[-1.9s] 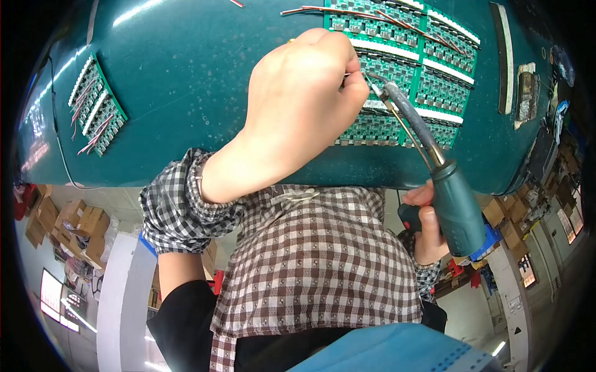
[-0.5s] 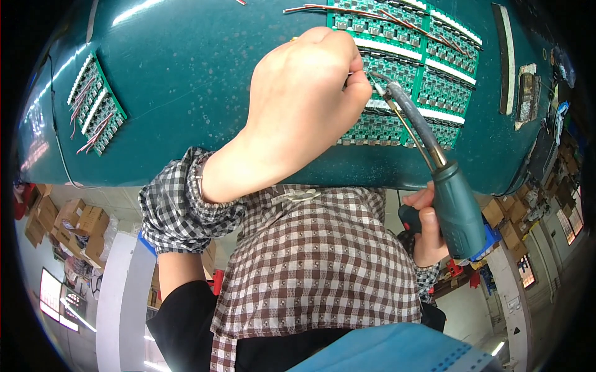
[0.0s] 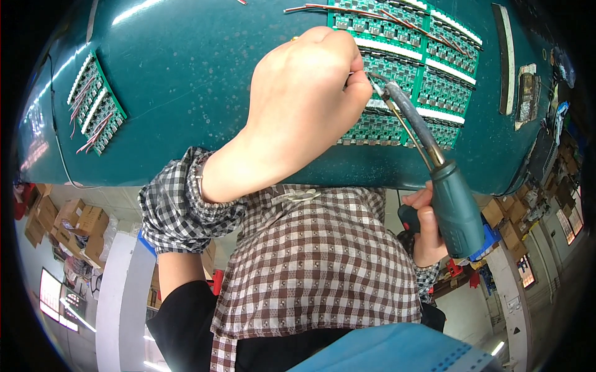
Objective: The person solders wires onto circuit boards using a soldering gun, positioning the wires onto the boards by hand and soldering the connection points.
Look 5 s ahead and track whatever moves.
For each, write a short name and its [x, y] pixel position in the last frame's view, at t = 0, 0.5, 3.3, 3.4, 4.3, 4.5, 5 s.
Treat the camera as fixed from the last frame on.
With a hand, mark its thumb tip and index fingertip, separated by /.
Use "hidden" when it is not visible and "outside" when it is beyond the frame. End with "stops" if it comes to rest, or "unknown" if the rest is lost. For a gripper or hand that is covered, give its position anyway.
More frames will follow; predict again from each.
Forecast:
green soldering gun: [452, 188] [455, 190] [463, 191] [465, 191] [493, 180] [494, 179] [529, 256]
short red and white wire: hidden [354, 73] [352, 76] [352, 76] [331, 66] stops
short red and white wire: [242, 2] [242, 2] [242, 2] [242, 2] [242, 2] [243, 22] [193, 36]

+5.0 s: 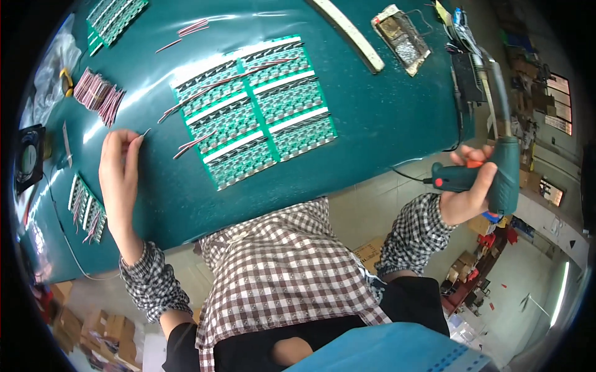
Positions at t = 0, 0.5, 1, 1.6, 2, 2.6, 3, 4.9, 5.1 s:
green soldering gun: [503, 158] [461, 129] [463, 131] [431, 118] [400, 133] [398, 135] [387, 140] stops
short red and white wire: [143, 135] [183, 117] [181, 114] [223, 122] [233, 120] [256, 108] [258, 108] [273, 99] hidden
left hand: [137, 141]/[134, 141] [176, 123]/[175, 115] [178, 119]/[174, 120] [231, 121]/[226, 118] [238, 117]/[232, 115] [256, 105]/[251, 104] [257, 106]/[253, 104] [264, 103]/[260, 100] unknown
right hand: [491, 165]/[486, 147] [462, 138]/[444, 126] [467, 145]/[444, 129] [432, 133]/[420, 113] [401, 155]/[384, 132] [397, 158]/[382, 135] [378, 164]/[373, 140] [369, 167]/[368, 152] [372, 166]/[371, 146]

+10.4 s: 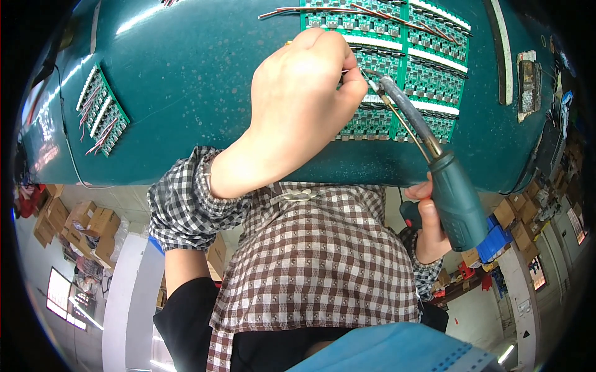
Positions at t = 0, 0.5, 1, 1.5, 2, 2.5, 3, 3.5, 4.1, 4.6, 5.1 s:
green soldering gun: [447, 177] [447, 177] [447, 177] [469, 175] [496, 161] [496, 161] [495, 159] [496, 159] [494, 152] [493, 151] [491, 142]
short red and white wire: [346, 71] [348, 72] [341, 71] [335, 70] [314, 72] [317, 70] [283, 69] stops
right hand: [419, 199]/[430, 173] [420, 199]/[431, 173] [419, 199]/[431, 173] [453, 201]/[449, 167] [498, 181]/[480, 152] [498, 178]/[479, 151] [497, 177]/[478, 151] [497, 176]/[481, 149] [492, 170]/[478, 148] [495, 159]/[479, 142] [495, 151]/[479, 135]

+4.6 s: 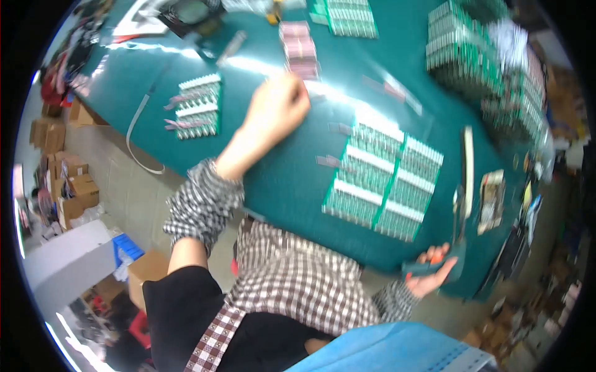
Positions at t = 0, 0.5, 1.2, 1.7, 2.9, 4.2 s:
green soldering gun: [455, 253] [454, 246] [469, 265] [484, 275] [434, 263] [445, 251]
short red and white wire: hidden hidden [327, 113] [377, 167] [397, 203] hidden
left hand: [301, 98]/[298, 94] [306, 114]/[305, 110] [325, 118]/[321, 114] [371, 171]/[380, 168] [404, 190]/[407, 193] [366, 203]/[378, 198]
right hand: [456, 258]/[445, 248] [456, 252]/[446, 242] [467, 268]/[461, 255] [474, 271]/[478, 267] [427, 279]/[418, 259] [437, 265]/[429, 244]

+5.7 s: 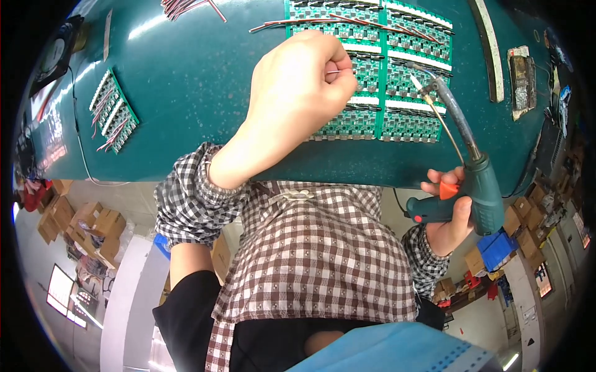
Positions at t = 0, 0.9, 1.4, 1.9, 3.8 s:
green soldering gun: [479, 177] [471, 175] [462, 173] [457, 169] [453, 162]
right hand: [470, 201]/[462, 164] [461, 200]/[453, 167] [448, 197]/[446, 167] [439, 193]/[441, 166] [437, 185]/[437, 161]

